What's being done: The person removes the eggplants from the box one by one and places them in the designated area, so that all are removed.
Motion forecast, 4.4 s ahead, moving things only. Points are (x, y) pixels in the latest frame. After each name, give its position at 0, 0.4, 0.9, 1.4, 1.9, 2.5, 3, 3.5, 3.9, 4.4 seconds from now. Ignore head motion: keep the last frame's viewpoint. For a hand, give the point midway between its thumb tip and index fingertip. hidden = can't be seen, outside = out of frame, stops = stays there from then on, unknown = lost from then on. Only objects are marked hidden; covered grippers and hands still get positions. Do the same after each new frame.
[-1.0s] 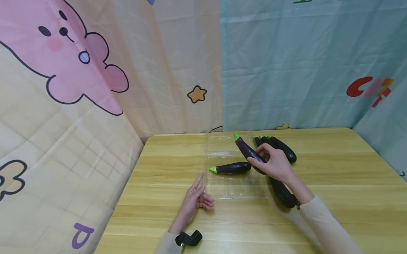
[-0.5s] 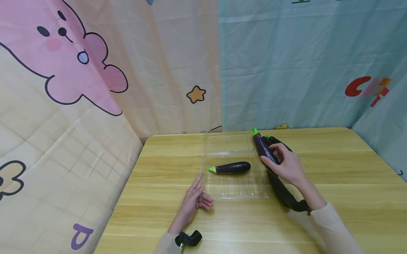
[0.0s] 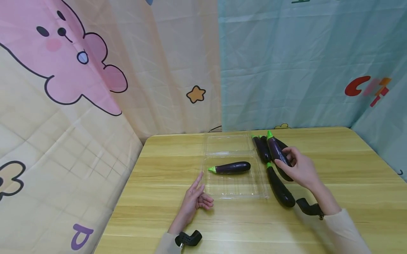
purple eggplant with green stem: (279, 156) (286, 164) (289, 176) (291, 181) (291, 182) (289, 184) (292, 184) (296, 185) stops
right hand: (279, 157) (285, 165) (287, 176) (288, 181) (289, 185) (289, 185) (292, 183) (289, 171) (274, 161) (247, 158)

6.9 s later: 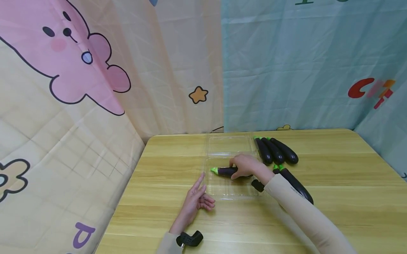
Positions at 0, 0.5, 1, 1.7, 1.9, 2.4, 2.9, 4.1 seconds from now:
purple eggplant with green stem: (233, 171) (234, 174) (233, 174) (233, 171) (232, 169) (233, 164) (237, 161) (276, 154)
right hand: (230, 175) (231, 177) (231, 177) (229, 174) (229, 172) (228, 167) (233, 162) (274, 154)

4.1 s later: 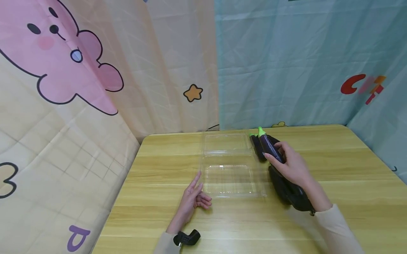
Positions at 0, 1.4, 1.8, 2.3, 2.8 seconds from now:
purple eggplant with green stem: (272, 152) (304, 175) (307, 180) (306, 182) hidden
right hand: (270, 152) (302, 174) (304, 177) (304, 179) unknown

